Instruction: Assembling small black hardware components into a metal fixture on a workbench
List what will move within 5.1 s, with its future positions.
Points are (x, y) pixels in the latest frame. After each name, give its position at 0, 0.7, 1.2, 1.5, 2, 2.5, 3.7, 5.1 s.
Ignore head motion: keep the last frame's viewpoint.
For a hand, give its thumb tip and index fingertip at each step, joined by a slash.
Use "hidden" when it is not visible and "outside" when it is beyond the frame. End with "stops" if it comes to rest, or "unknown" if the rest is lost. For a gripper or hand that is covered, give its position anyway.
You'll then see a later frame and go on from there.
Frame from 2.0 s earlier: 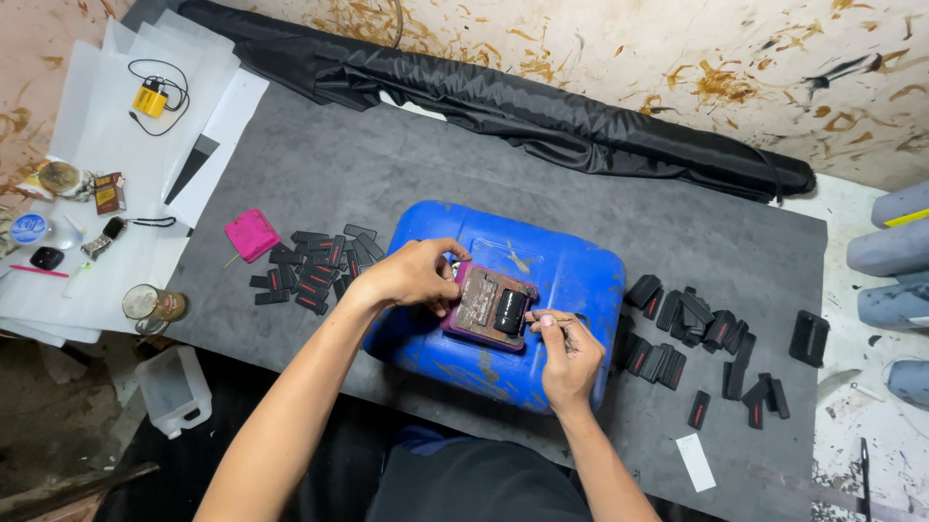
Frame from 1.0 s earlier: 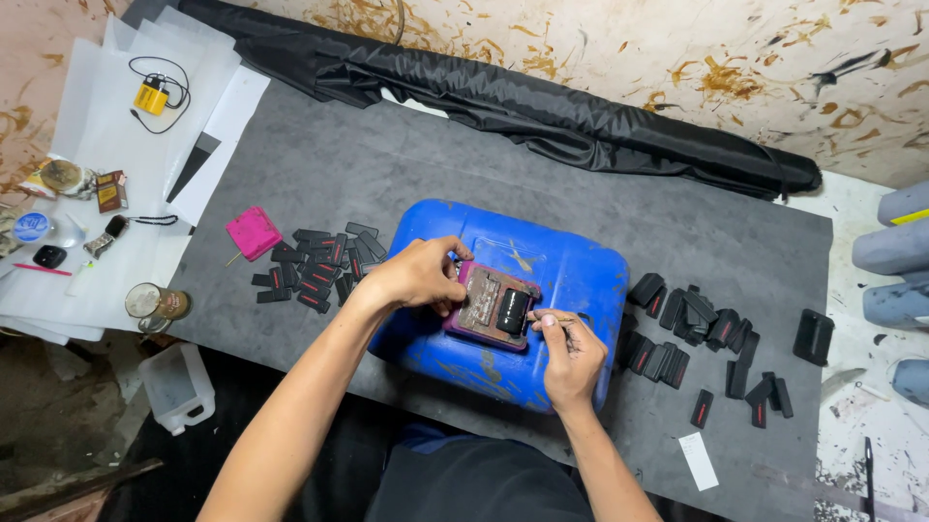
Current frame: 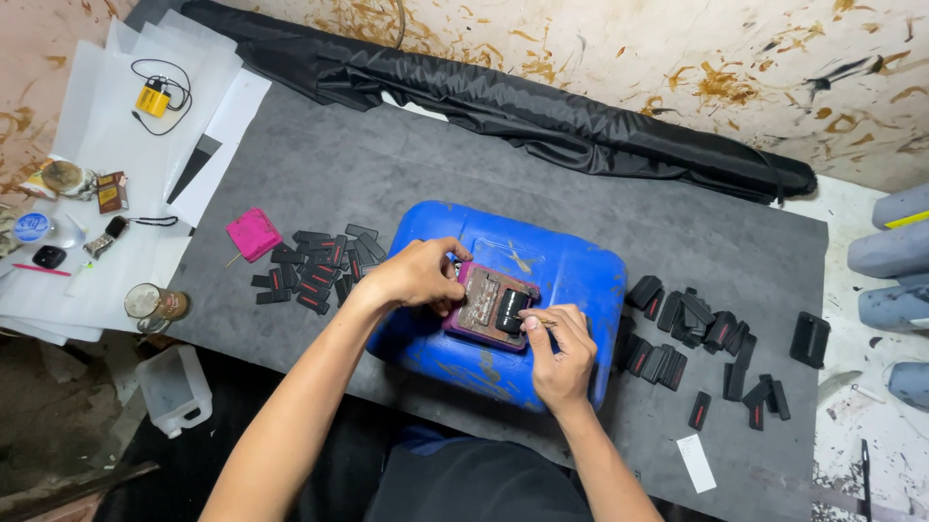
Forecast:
thin metal pick tool: (544, 320) (549, 321) (545, 323) (544, 324) (559, 322) (556, 321) (566, 309) (552, 293)
left hand: (456, 294)/(466, 268) (456, 295)/(465, 267) (457, 294)/(465, 268) (456, 294)/(466, 268) (455, 294)/(465, 268) (456, 294)/(466, 268) (458, 296)/(468, 270) (491, 343)/(491, 270)
right hand: (531, 314)/(521, 317) (537, 315)/(528, 328) (533, 315)/(522, 322) (530, 317)/(519, 320) (549, 312)/(536, 330) (548, 312)/(534, 330) (563, 303)/(548, 316) (549, 286)/(540, 296)

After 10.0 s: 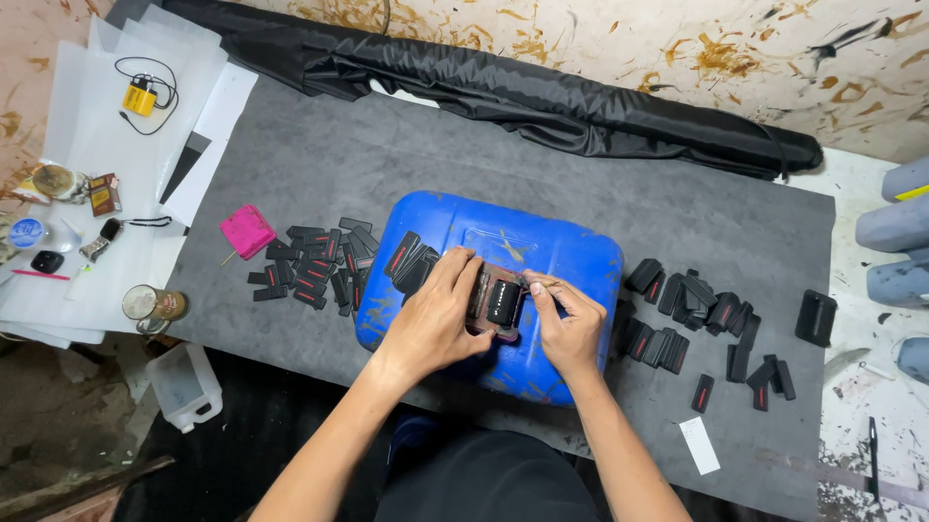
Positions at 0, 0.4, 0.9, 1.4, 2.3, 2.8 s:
thin metal pick tool: (540, 284) (540, 283) (558, 288) (531, 309) (527, 307) (534, 304)
left hand: (488, 334)/(478, 259) (488, 334)/(478, 259) (489, 339)/(480, 258) (440, 279)/(446, 257) (425, 287)/(432, 271) (426, 286)/(430, 270)
right hand: (534, 279)/(526, 287) (534, 279)/(525, 285) (550, 281)/(539, 287) (518, 304)/(511, 314) (514, 304)/(506, 309) (520, 300)/(514, 309)

